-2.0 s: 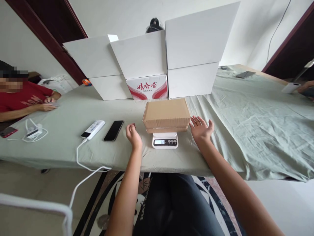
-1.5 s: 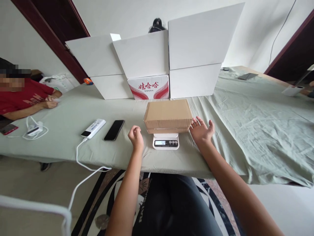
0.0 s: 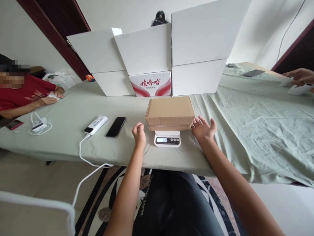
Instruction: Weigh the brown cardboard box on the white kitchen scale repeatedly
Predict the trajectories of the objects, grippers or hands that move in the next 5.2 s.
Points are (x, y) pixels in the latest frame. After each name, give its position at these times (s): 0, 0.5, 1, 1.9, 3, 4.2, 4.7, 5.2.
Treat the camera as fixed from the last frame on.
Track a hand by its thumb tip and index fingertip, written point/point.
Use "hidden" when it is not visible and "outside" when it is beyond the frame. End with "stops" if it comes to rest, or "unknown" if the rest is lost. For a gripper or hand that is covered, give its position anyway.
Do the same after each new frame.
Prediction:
brown cardboard box: (170, 113) (170, 113) (170, 113) (170, 113) (170, 113) (168, 102) stops
left hand: (143, 127)/(141, 131) (143, 127)/(140, 133) (143, 125)/(140, 133) (143, 122)/(139, 132) (144, 125)/(141, 123) (147, 105)/(154, 106) unknown
right hand: (211, 119)/(203, 119) (211, 119)/(203, 119) (211, 119)/(203, 119) (212, 119)/(203, 118) (211, 117)/(203, 119) (187, 101)/(179, 101) (189, 102)/(181, 101) (188, 101)/(183, 100)

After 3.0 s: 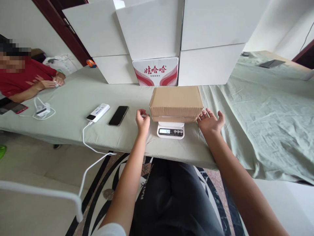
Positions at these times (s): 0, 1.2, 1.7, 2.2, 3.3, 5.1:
brown cardboard box: (176, 104) (173, 91) (175, 92) (173, 92) (173, 92) (176, 88)
left hand: (148, 115)/(145, 112) (151, 94)/(159, 95) unknown
right hand: (220, 109)/(210, 111) (195, 90)/(186, 91) (196, 92)/(187, 91) (196, 91)/(190, 89) (195, 93)/(187, 93) (194, 100)/(191, 91)

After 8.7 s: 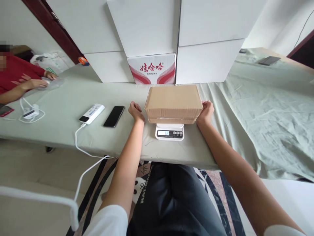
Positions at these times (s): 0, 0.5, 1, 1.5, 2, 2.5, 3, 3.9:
brown cardboard box: (174, 104) (174, 104) (172, 105) (174, 98) (171, 89) (172, 93) (173, 92) (174, 87)
left hand: (129, 99)/(133, 110) (132, 99)/(135, 109) (140, 98)/(139, 109) unknown

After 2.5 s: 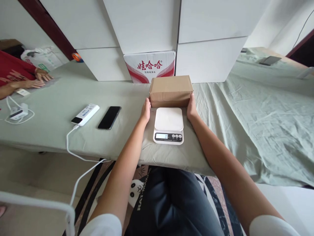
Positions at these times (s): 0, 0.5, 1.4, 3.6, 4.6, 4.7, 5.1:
brown cardboard box: (171, 92) (172, 91) (173, 86) (174, 107) (176, 107) (176, 107) (175, 105)
left hand: (146, 94)/(153, 94) (144, 96)/(144, 93) (149, 93)/(153, 91) (145, 112)/(153, 116) (147, 113)/(156, 116) stops
right hand: (193, 92)/(186, 89) (194, 93)/(195, 89) (199, 86)/(188, 81) (211, 111)/(208, 108) (205, 111)/(198, 113) (205, 111)/(198, 113) (204, 109)/(198, 114)

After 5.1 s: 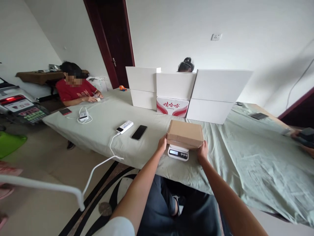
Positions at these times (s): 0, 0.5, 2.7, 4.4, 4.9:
brown cardboard box: (185, 134) (184, 135) (186, 134) (184, 126) (184, 125)
left hand: (166, 135)/(170, 138) (166, 134)/(169, 139) (166, 131)/(170, 131) (170, 127)/(170, 123) unknown
right hand: (203, 141)/(200, 143) (205, 140)/(200, 144) (206, 143)/(201, 139) (198, 128)/(195, 131) (199, 130)/(195, 128)

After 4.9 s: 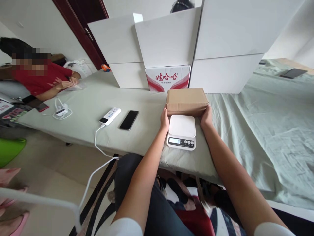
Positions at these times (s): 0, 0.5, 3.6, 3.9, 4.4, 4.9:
brown cardboard box: (186, 102) (185, 102) (189, 103) (186, 109) stops

